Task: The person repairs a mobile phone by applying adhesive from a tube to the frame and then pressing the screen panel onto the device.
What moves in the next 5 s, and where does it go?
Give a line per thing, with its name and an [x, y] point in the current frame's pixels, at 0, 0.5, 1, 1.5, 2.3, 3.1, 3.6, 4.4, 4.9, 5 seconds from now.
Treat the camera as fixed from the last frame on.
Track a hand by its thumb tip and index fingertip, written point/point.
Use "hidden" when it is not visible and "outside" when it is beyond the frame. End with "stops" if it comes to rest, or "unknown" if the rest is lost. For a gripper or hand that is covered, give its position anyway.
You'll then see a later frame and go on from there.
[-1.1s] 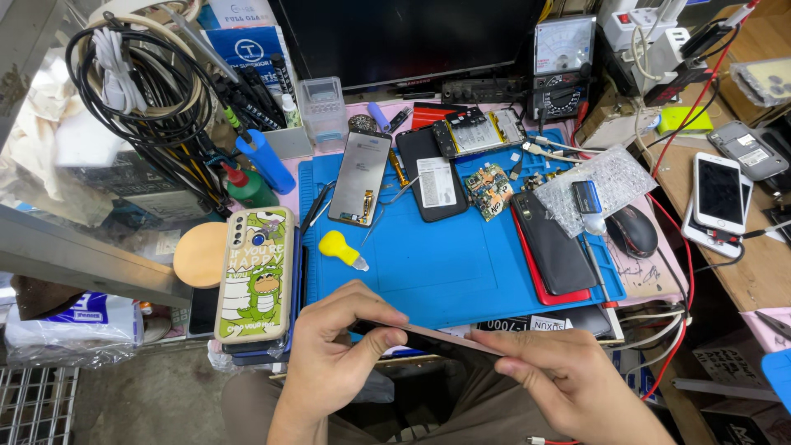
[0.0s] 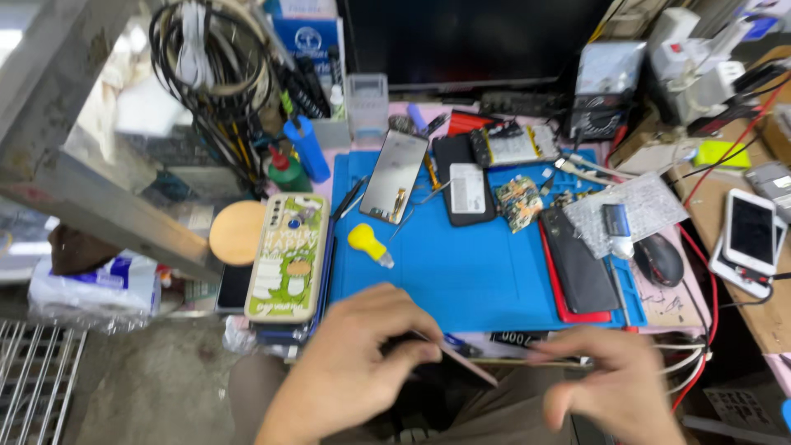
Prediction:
black smartphone with rose-gold frame: [442, 367] [503, 307] [551, 288] [538, 275] [497, 260] [539, 290] [503, 290] [467, 307] [459, 313] [458, 315]
left hand: [430, 358]/[429, 348] [485, 281]/[458, 281] [510, 346]/[482, 358] [492, 332]/[464, 353] [456, 323]/[423, 291] [465, 290]/[466, 318] [454, 299]/[456, 321] [443, 296]/[450, 281] [430, 304]/[436, 284] [429, 306]/[435, 285]
right hand: [528, 397]/[532, 343] [495, 315]/[487, 297] [547, 292]/[537, 277] [534, 287]/[521, 266] [475, 286]/[480, 271] [508, 315]/[521, 287] [509, 305]/[499, 290] [476, 348]/[484, 291] [492, 347]/[517, 304] [489, 348]/[516, 297]

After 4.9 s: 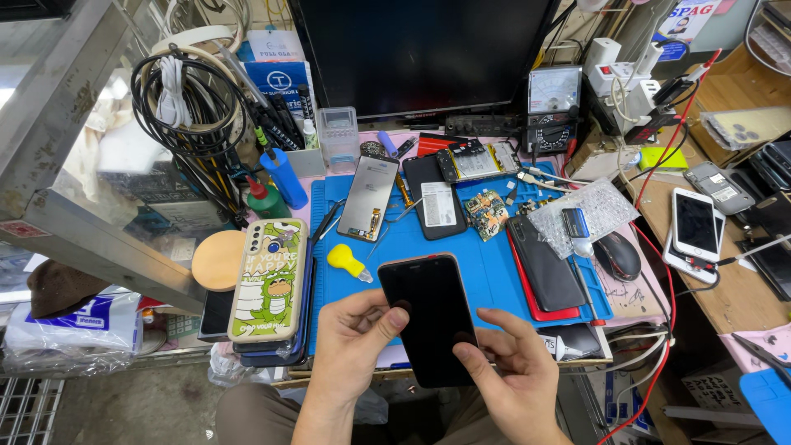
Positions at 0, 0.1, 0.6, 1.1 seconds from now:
black smartphone with rose-gold frame: [431, 321] [430, 323] [436, 328] [440, 340]
left hand: [402, 314]/[408, 295] [401, 316]/[407, 297] [409, 322]/[413, 302] [393, 298]/[402, 279]
right hand: [465, 351]/[484, 309] [462, 353]/[483, 303] [463, 347]/[488, 276] [458, 345]/[445, 328]

